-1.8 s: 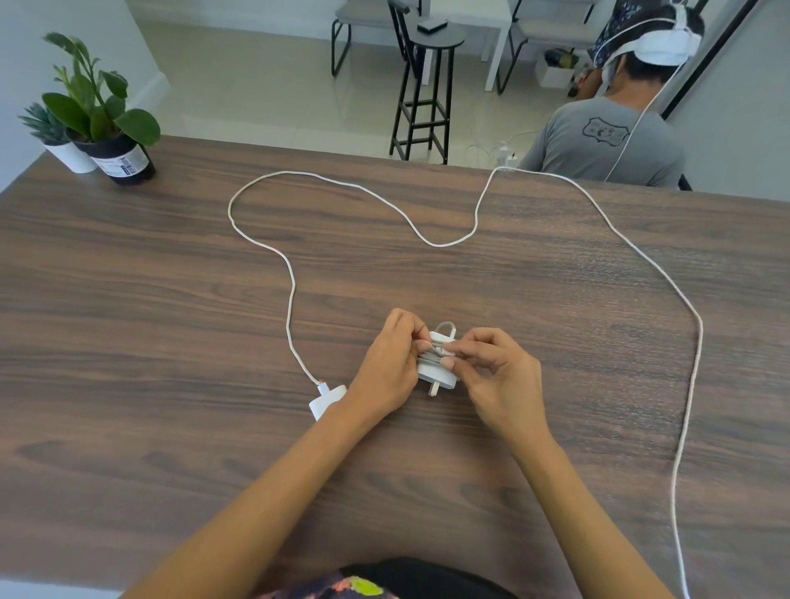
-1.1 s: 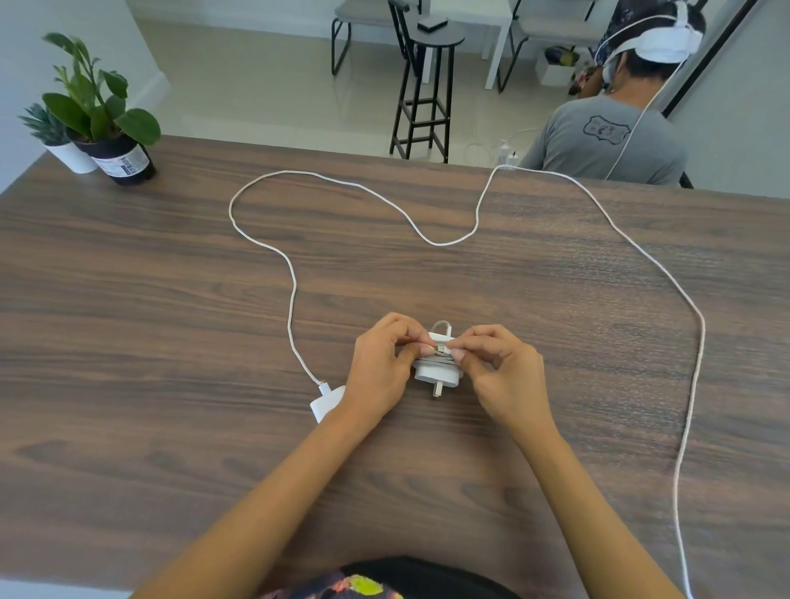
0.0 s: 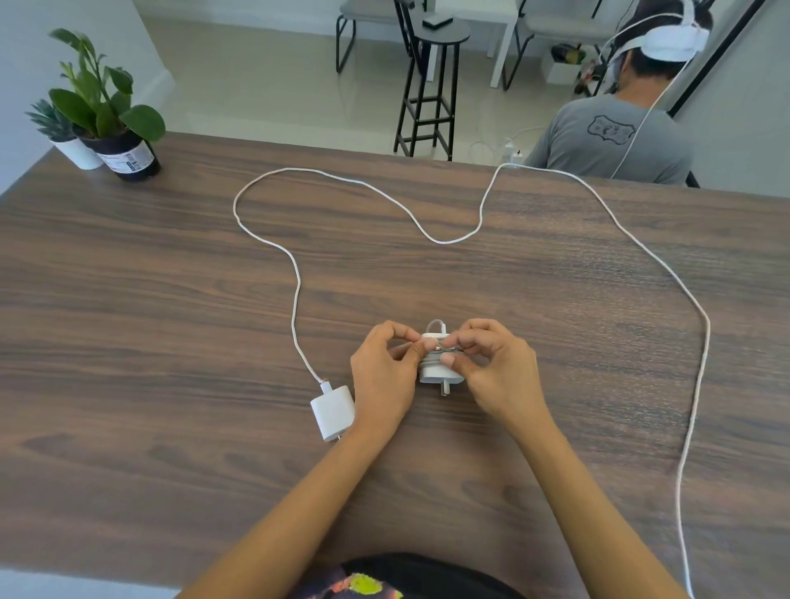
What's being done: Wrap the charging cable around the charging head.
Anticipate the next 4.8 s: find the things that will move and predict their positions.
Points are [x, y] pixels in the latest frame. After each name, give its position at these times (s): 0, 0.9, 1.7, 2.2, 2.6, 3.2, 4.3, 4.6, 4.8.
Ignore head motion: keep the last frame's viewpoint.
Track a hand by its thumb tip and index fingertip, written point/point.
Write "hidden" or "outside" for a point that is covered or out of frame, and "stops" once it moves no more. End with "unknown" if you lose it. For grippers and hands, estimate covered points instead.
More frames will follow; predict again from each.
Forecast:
left hand: [428, 342]/[418, 344] [429, 357]/[424, 337] [427, 357]/[428, 338] [427, 358]/[430, 342] [427, 359]/[429, 339] [437, 360]/[435, 343] [430, 367]/[433, 357] [428, 371]/[427, 364] [436, 370]/[432, 364]
right hand: [442, 357]/[443, 345] [456, 350]/[454, 342] [451, 349]/[446, 343] [445, 350]/[446, 345] [449, 342]/[443, 341] [459, 354]/[449, 347] [428, 405]/[430, 339] [424, 399]/[437, 342] [426, 396]/[439, 340]

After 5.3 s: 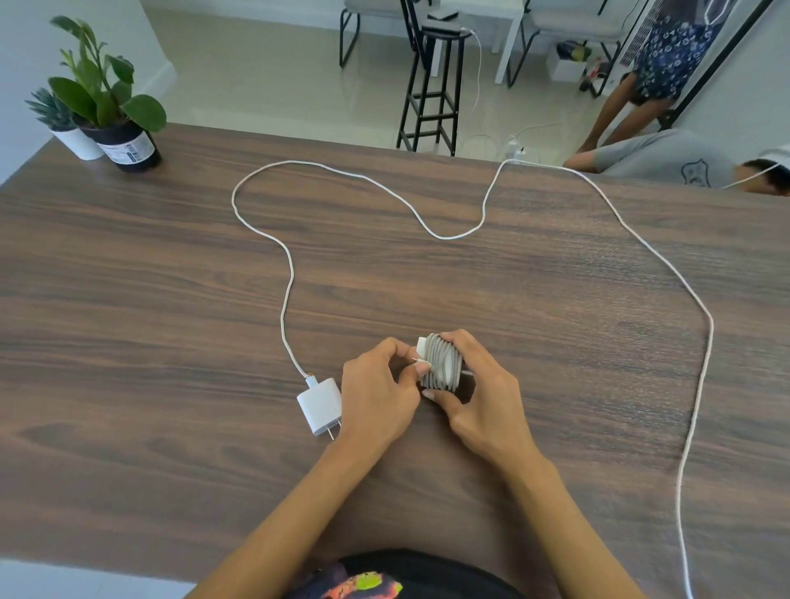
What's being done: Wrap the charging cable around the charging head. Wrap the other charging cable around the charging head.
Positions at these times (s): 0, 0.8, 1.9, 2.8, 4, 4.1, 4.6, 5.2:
white charger with grayish cable: [441, 362] [443, 362] [520, 286] stops
white charger with white cable: [320, 405] [320, 405] [320, 405] [320, 405] [269, 390] [257, 388] [230, 365] [240, 297]
left hand: [420, 362]/[419, 361] [406, 354]/[425, 340] [503, 308]/[508, 259] [281, 406]/[220, 378] [282, 404]/[280, 362] [268, 403]/[270, 362] [248, 381]/[246, 340] [261, 316]/[244, 284]
right hand: [428, 391]/[439, 335] [423, 413]/[477, 328] [529, 306]/[545, 267] [346, 351]/[341, 311] [330, 371]/[311, 351] [327, 374]/[316, 359] [366, 312]/[348, 313] [392, 321]/[386, 318]

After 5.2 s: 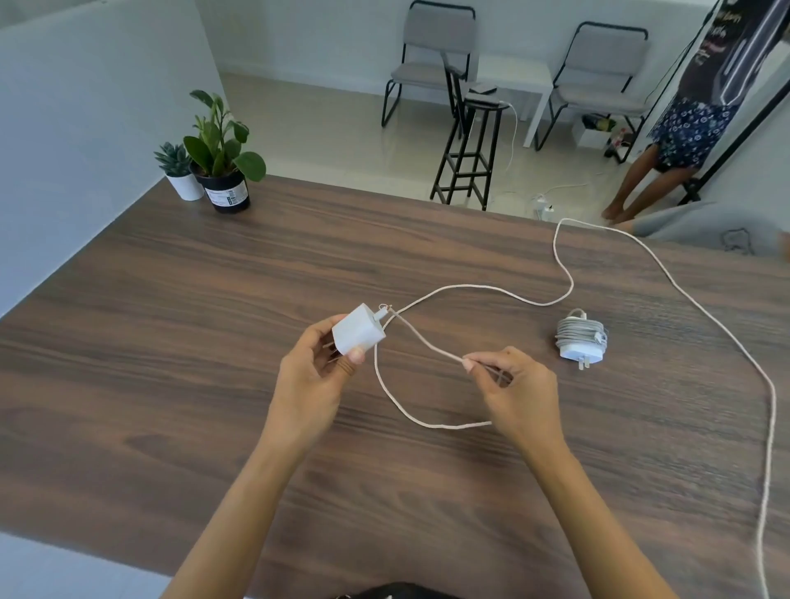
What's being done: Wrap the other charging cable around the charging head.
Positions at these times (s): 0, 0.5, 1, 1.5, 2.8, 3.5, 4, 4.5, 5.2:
white charger with white cable: [358, 330] [396, 342] [427, 375] [401, 326] [422, 336] [404, 313] [439, 356] [447, 340] [415, 272]
left hand: [361, 349]/[351, 319] [395, 371]/[388, 319] [417, 405]/[422, 348] [405, 352]/[388, 309] [425, 361]/[412, 315] [406, 337]/[392, 290] [429, 380]/[439, 329] [443, 366]/[450, 314] [410, 297]/[401, 248]
right hand: [467, 362]/[463, 359] [449, 382]/[442, 385] [458, 324]/[456, 323] [426, 367]/[411, 368] [430, 355]/[425, 382] [452, 388]/[421, 370] [468, 324]/[458, 331] [464, 317]/[458, 323] [459, 343]/[454, 351]

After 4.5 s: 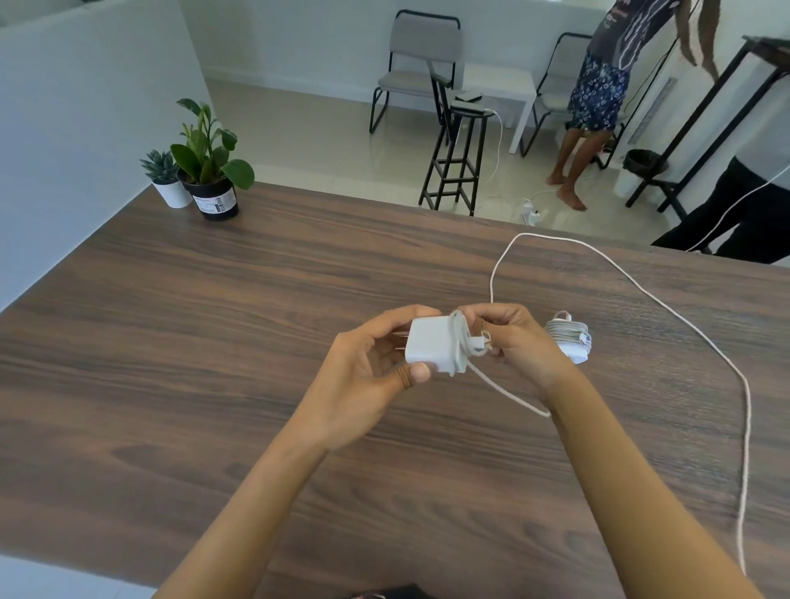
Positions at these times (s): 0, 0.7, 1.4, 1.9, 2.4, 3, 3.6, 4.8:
white charger with white cable: [437, 343] [405, 277] [445, 334] [403, 257] [384, 269] [420, 319] [466, 352] [417, 317]
left hand: [433, 369]/[438, 317] [400, 302]/[390, 253] [431, 362]/[434, 302] [409, 282]/[382, 237] [385, 289]/[360, 250] [417, 343]/[406, 295] [458, 385]/[449, 323] [405, 344]/[400, 292]
right hand: [453, 321]/[447, 327] [448, 346]/[443, 353] [455, 285]/[446, 302] [427, 357]/[418, 359] [443, 371]/[460, 401] [478, 265]/[473, 252] [445, 249]/[446, 239] [456, 306]/[449, 298]

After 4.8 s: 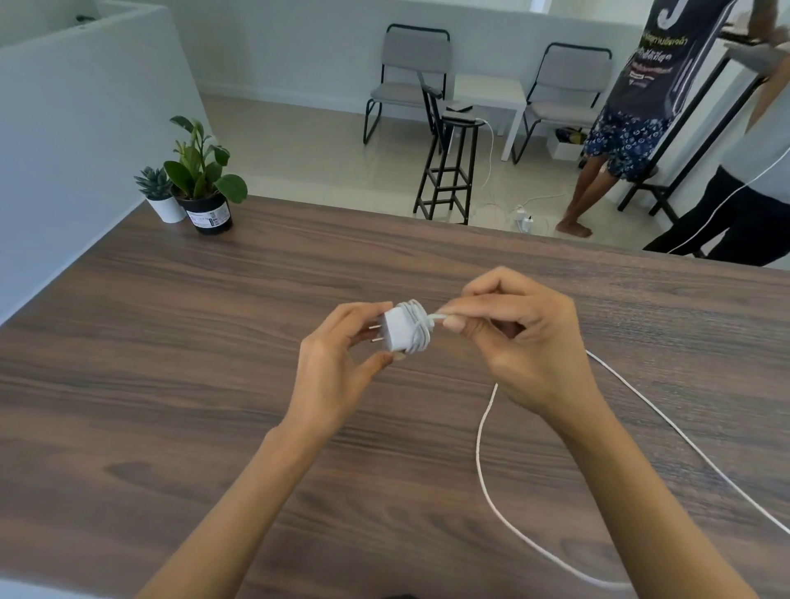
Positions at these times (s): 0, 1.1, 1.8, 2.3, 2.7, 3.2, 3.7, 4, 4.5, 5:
white charger with white cable: [406, 327] [355, 256] [427, 323] [469, 354] [478, 322] [549, 370] [513, 296] [507, 302] [505, 301] [537, 340]
left hand: [396, 354]/[390, 303] [358, 283]/[329, 240] [422, 353]/[410, 300] [460, 388]/[451, 325] [471, 357]/[460, 295] [533, 400]/[529, 336] [510, 327]/[490, 274] [498, 327]/[480, 279] [494, 324]/[480, 288] [528, 369]/[514, 317]
right hand: [443, 316]/[436, 308] [437, 387]/[426, 374] [485, 317]/[471, 322] [462, 296]/[463, 288] [471, 299]/[467, 293] [525, 313]/[530, 304] [511, 392]/[509, 384] [529, 396]/[516, 389] [517, 410]/[502, 405] [562, 352]/[552, 353]

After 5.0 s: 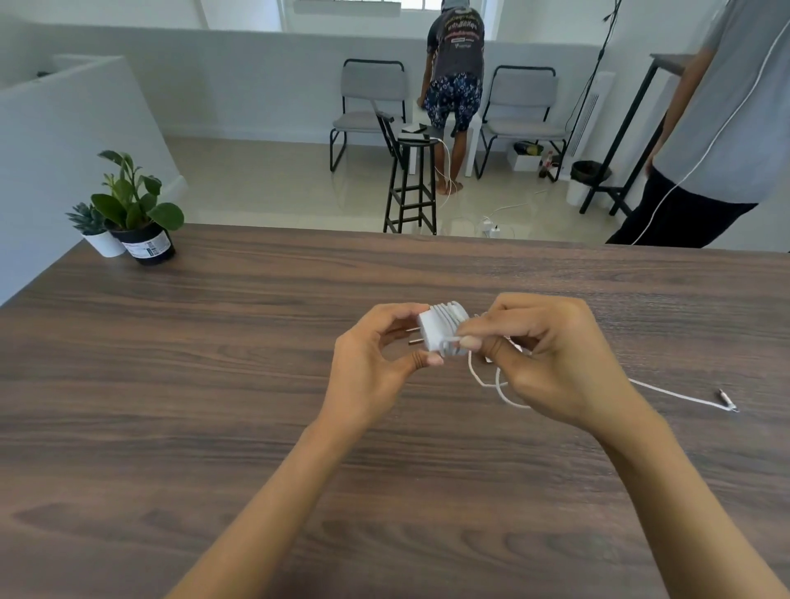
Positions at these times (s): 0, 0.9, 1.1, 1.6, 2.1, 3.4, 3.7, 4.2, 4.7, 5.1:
white charger with white cable: [443, 329] [439, 309] [398, 262] [431, 349] [424, 329] [414, 328] [412, 342] [330, 255] [350, 290] [401, 334]
left hand: [443, 359]/[426, 310] [432, 347]/[416, 285] [399, 290]/[369, 248] [407, 370]/[416, 320] [418, 352]/[408, 301] [386, 348]/[405, 293] [395, 363]/[402, 308] [320, 290]/[320, 241] [342, 310]/[328, 272] [380, 352]/[383, 305]
right hand: [460, 336]/[450, 337] [470, 338]/[470, 334] [435, 385]/[431, 385] [455, 343]/[451, 347] [449, 299]/[436, 300] [450, 300]/[443, 304] [436, 285]/[427, 294] [421, 334]/[407, 351] [394, 385]/[402, 405] [433, 296]/[424, 298]

